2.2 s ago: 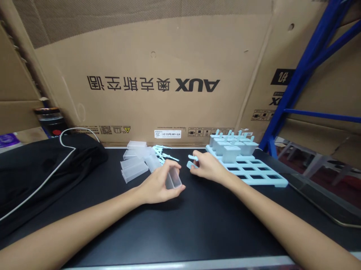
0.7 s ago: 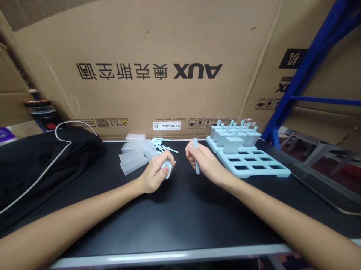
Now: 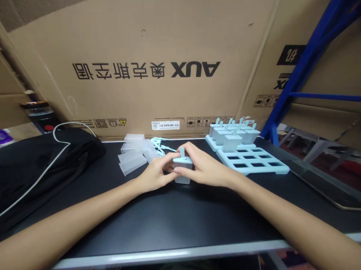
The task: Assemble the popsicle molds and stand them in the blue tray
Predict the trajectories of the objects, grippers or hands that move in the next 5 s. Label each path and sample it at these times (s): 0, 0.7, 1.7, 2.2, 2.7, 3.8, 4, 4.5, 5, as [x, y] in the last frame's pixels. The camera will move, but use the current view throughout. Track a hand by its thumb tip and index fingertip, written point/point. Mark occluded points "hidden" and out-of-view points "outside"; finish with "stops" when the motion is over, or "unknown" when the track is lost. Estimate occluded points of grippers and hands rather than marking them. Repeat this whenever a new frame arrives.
translucent popsicle mold cup: [182, 173] [189, 175] hidden hidden [245, 144] stops
light blue slotted lid: [183, 160] [189, 163] hidden hidden [246, 138] stops
light blue popsicle stick: [182, 154] [189, 156] hidden hidden [252, 129] stops
translucent popsicle mold cup: [150, 153] [150, 153] [150, 153] [150, 153] [150, 153] [171, 164] [170, 164] [175, 172] [169, 165]
light blue slotted lid: hidden hidden hidden hidden hidden [189, 161] [191, 158] [185, 154] [176, 165]
left hand: [181, 174]/[184, 156] [179, 172]/[183, 152] [178, 171]/[178, 168] [177, 171]/[174, 171] [174, 170]/[177, 171] [171, 170]/[177, 163] [172, 171]/[176, 160] [170, 173]/[184, 163] [170, 171]/[174, 155]
right hand: [178, 167]/[180, 158] [184, 170]/[176, 146] unknown

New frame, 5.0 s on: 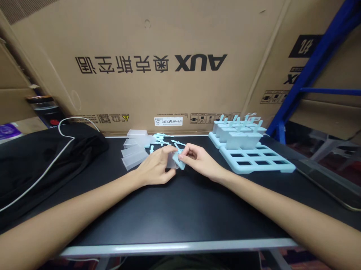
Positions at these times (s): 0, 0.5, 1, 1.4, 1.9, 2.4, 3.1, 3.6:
translucent popsicle mold cup: [171, 160] [169, 165] [170, 174] [171, 174] [170, 172] [171, 166] [172, 162] [177, 163]
light blue slotted lid: [179, 160] [173, 165] [175, 174] [176, 173] [174, 172] [175, 166] [178, 159] [183, 159]
light blue popsicle stick: [180, 152] [180, 152] [182, 152] [185, 153] [185, 156] [196, 138] [196, 150] [195, 153]
left hand: [173, 167]/[176, 151] [178, 170]/[178, 160] [177, 178]/[179, 168] [179, 178]/[181, 168] [178, 178]/[183, 167] [179, 176]/[175, 166] [180, 171]/[171, 162] [179, 170]/[177, 163]
right hand: [177, 156]/[184, 158] [177, 158]/[180, 163] [187, 156]/[187, 157] [192, 156]/[189, 155] [193, 155]/[188, 154] [198, 144]/[197, 144] [198, 144]/[193, 146] [192, 153]/[187, 146]

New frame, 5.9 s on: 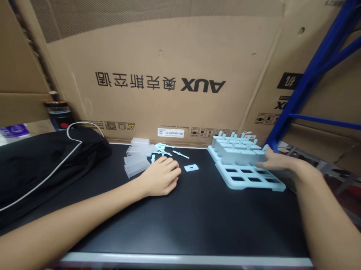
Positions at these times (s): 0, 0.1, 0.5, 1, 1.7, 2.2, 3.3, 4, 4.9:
translucent popsicle mold cup: [136, 167] [139, 167] [149, 169] [161, 170] [176, 163] [175, 169] [175, 172] [179, 178] [186, 171]
light blue slotted lid: [191, 168] [191, 168] [190, 166] [192, 164] [192, 162] [188, 166] hidden [180, 171] [191, 165]
light blue popsicle stick: [180, 154] [180, 154] [180, 154] [180, 154] [180, 154] [180, 154] hidden [186, 164] [209, 155]
left hand: [176, 176]/[175, 174] [167, 165]/[163, 160] [156, 168]/[148, 163] [169, 174]/[162, 167] [176, 161]/[170, 161] [181, 177]/[173, 168] [180, 180]/[184, 171] [179, 184]/[189, 183] [200, 170]/[190, 165]

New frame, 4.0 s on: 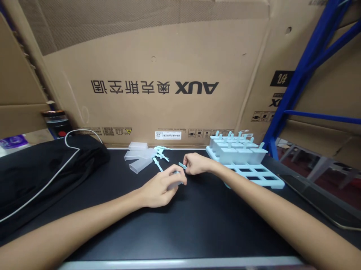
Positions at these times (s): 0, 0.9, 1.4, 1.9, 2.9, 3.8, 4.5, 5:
translucent popsicle mold cup: [174, 181] [181, 174] [182, 174] [183, 175] [181, 174] [179, 174] [184, 177] [199, 174]
light blue slotted lid: [176, 173] [186, 167] [187, 170] [187, 168] [184, 167] [181, 169] [186, 166] [199, 164]
light blue popsicle stick: [183, 166] [201, 156] [202, 158] [208, 151] [206, 154] [200, 159] stops
left hand: [175, 186]/[185, 186] [195, 171]/[186, 167] [197, 181]/[184, 170] [194, 176]/[187, 169] [196, 176]/[184, 168] [193, 177]/[180, 170] [190, 173]/[188, 168] [195, 182]/[196, 174]
right hand: [187, 171]/[184, 167] [199, 155]/[203, 153] [192, 164]/[196, 166] [202, 151]/[200, 156] [202, 152]/[199, 161] [195, 162]/[194, 159] [190, 165]/[187, 163] [200, 168]/[197, 164]

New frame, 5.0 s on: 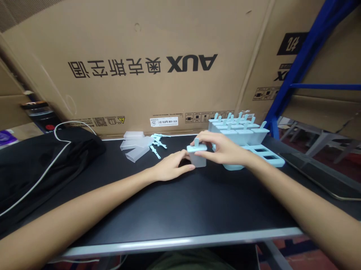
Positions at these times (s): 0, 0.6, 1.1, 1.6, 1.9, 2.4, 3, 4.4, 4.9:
translucent popsicle mold cup: [197, 157] [229, 145] stops
light blue slotted lid: [197, 148] [229, 137] [233, 137] stops
light blue popsicle stick: [196, 142] [231, 131] [238, 131] stops
translucent popsicle mold cup: hidden hidden hidden hidden [142, 142] [149, 139] [157, 137] [186, 167] [172, 163]
left hand: [194, 166]/[195, 159] [185, 162]/[180, 158] [184, 162]/[180, 158] [184, 163]/[183, 161] [183, 162]/[182, 159] [153, 139]/[146, 137] [154, 144]/[157, 139] [182, 183]/[183, 184] [183, 166]/[176, 157]
right hand: [197, 152]/[195, 148] [231, 140]/[234, 136] [242, 136]/[240, 137] [250, 131]/[243, 135] [220, 130]/[216, 132] [165, 155]/[160, 149] [173, 143]/[172, 143] [157, 142]/[157, 139] [161, 140]/[162, 136]

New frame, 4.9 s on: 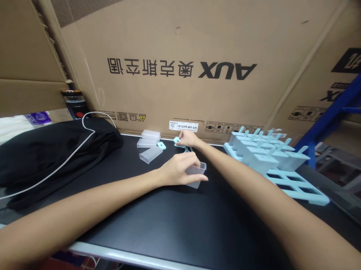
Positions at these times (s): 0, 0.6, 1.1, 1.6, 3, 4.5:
translucent popsicle mold cup: [195, 175] [202, 169] [210, 175] [205, 180] [203, 181] [201, 168]
light blue slotted lid: [177, 140] [213, 148] [212, 164] [209, 172] [207, 178] [203, 161]
light blue popsicle stick: hidden [199, 148] [199, 148] [199, 148] [199, 148] [233, 139]
left hand: [206, 181]/[197, 169] [205, 177]/[202, 157] [213, 186]/[203, 165] [212, 192]/[205, 177] [216, 188]/[216, 182] [210, 179]/[207, 155]
right hand: [178, 145]/[180, 141] [216, 141]/[208, 142] [215, 155]/[215, 163] [207, 175]/[215, 178] [215, 181]/[197, 156] [231, 139]/[231, 138]

